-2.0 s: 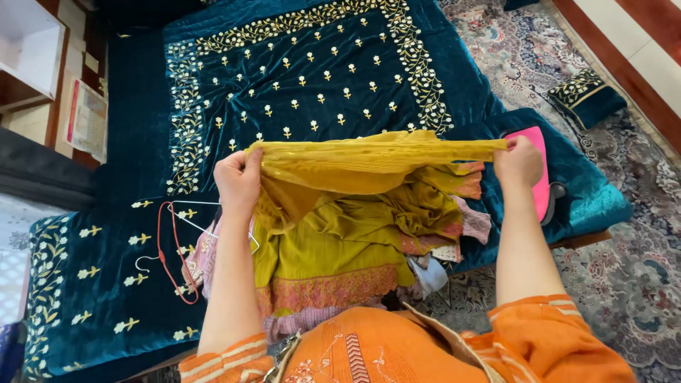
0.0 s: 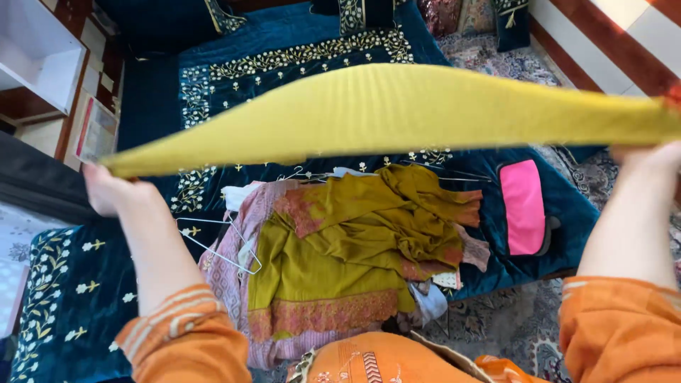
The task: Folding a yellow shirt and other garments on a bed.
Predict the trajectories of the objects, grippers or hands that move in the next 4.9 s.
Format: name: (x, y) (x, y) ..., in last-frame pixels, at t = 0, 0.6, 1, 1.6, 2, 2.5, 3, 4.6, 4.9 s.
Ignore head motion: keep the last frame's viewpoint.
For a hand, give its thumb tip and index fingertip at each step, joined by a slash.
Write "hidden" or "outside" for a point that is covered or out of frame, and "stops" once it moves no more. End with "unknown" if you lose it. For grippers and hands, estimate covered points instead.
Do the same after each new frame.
yellow dotted scarf: (378, 112) (367, 200) (359, 196) (357, 175) (361, 174) (379, 187) (328, 142) (330, 120) (339, 235)
left hand: (88, 162)/(95, 161) (199, 234)/(187, 237) (337, 194)/(334, 186) (349, 187)/(353, 181) (355, 187)/(351, 179) (362, 157)/(356, 149) (224, 89)/(210, 84) (135, 104)/(127, 77) (151, 251)/(142, 226)

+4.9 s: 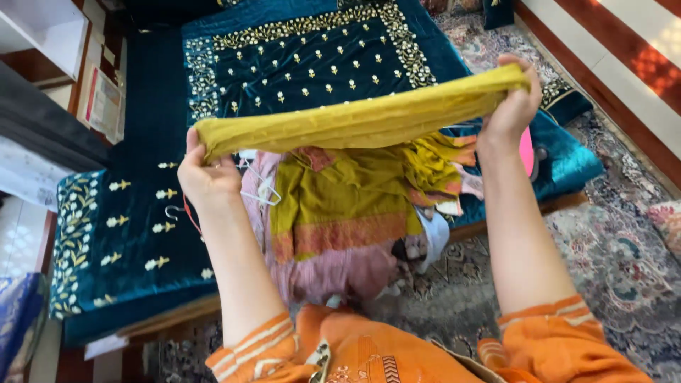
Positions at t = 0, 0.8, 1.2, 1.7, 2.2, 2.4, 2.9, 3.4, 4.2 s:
yellow dotted scarf: (362, 119) (402, 206) (409, 199) (398, 200) (361, 172) (358, 168) (359, 170) (346, 181) (329, 175)
left hand: (199, 147)/(191, 126) (212, 254)/(220, 258) (191, 249)/(200, 256) (226, 237)/(231, 238) (257, 181)/(257, 169) (263, 154)/(260, 144) (277, 128)/(270, 128) (290, 196)/(289, 197) (266, 232)/(262, 235)
right hand: (514, 71)/(504, 60) (600, 209)/(567, 210) (612, 196)/(582, 199) (577, 196)/(557, 195) (475, 151)/(471, 147) (454, 131)/(453, 127) (438, 114)/(443, 113) (423, 201)/(428, 202) (407, 208)/(405, 210)

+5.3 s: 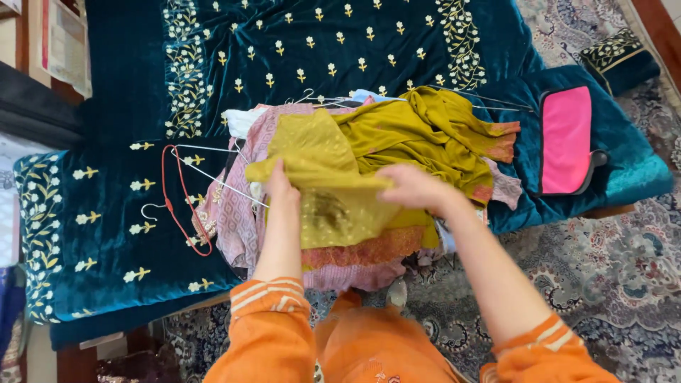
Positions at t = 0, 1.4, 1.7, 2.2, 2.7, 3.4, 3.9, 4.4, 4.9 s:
yellow dotted scarf: (325, 183) (364, 198) (370, 173) (367, 155) (363, 144) (326, 148) (323, 153) (283, 131) (220, 208)
left hand: (280, 158)/(269, 155) (315, 241)/(314, 240) (309, 154)/(309, 156) (352, 168)/(350, 165) (387, 184)/(378, 169) (303, 184)/(303, 182) (302, 195)/(296, 193) (283, 154)/(294, 151) (228, 189)/(247, 172)
right hand: (382, 197)/(375, 185) (443, 228)/(439, 225) (430, 144)/(430, 136) (436, 182)/(447, 182) (428, 155)/(428, 155) (341, 177)/(344, 158) (350, 166)/(368, 152) (291, 166)/(292, 141) (214, 213)/(200, 178)

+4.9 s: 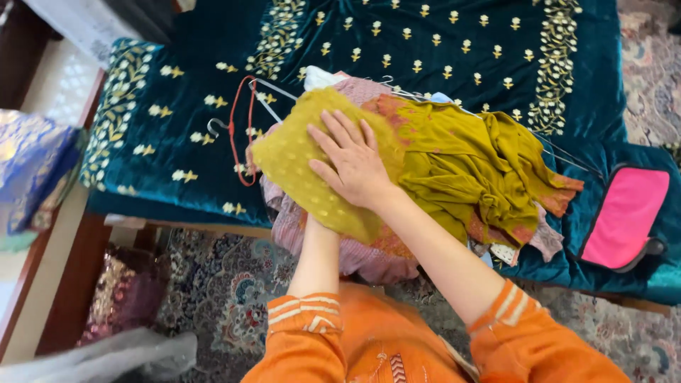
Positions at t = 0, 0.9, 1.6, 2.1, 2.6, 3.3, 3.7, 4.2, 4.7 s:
yellow dotted scarf: (319, 160) (22, 234) (26, 205) outside outside outside hidden hidden hidden
left hand: (319, 146)/(338, 136) outside/(18, 214) (21, 243)/(24, 235) (27, 255)/(42, 258) (40, 230)/(58, 222) (216, 137)/(225, 132) (353, 151)/(360, 149) (385, 157)/(391, 156) (363, 147)/(368, 145)
right hand: (315, 162)/(315, 124) (118, 183)/(116, 193) (55, 159)/(57, 161) (61, 133)/(75, 111) (57, 146)/(58, 147) (328, 128)/(323, 123) (470, 184)/(466, 181) (480, 203)/(477, 201) (465, 174)/(465, 157)

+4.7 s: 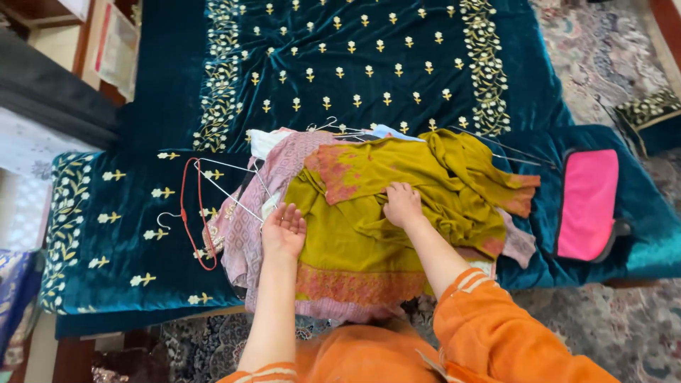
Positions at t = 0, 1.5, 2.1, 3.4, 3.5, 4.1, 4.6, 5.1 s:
mustard trousers with orange cuffs: (410, 165) (399, 175) (336, 150) (341, 41) (319, 62) (339, 131) (333, 135) (339, 129)
left hand: (278, 209)/(284, 205) (359, 153)/(380, 140) (46, 81)/(64, 56) outside outside (283, 231)/(294, 224) (308, 230)/(321, 222) (304, 235)/(278, 230)
right hand: (388, 206)/(386, 190) (435, 199)/(461, 167) (441, 150)/(442, 132) outside (567, 18)/outside (330, 212)/(329, 225) (313, 219)/(314, 223) (375, 221)/(374, 215)

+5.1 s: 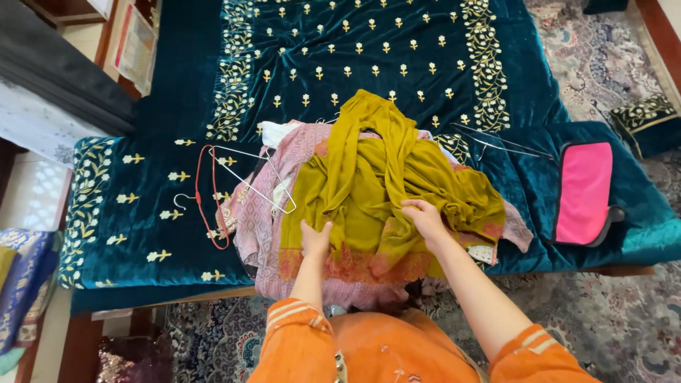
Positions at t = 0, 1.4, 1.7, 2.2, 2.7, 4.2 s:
mustard trousers with orange cuffs: (367, 122) (370, 120) (363, 124) (371, 125) (368, 125) (374, 136)
left hand: (330, 224)/(303, 219) (313, 209)/(317, 216) (226, 245)/(232, 255) (330, 247)/(325, 239) (324, 262)/(314, 244) (381, 230)/(391, 231)
right hand: (404, 210)/(402, 204) (393, 216)/(394, 215) (390, 216)/(392, 212) (409, 238)/(421, 225) (441, 169)/(450, 163) (408, 234)/(418, 227)

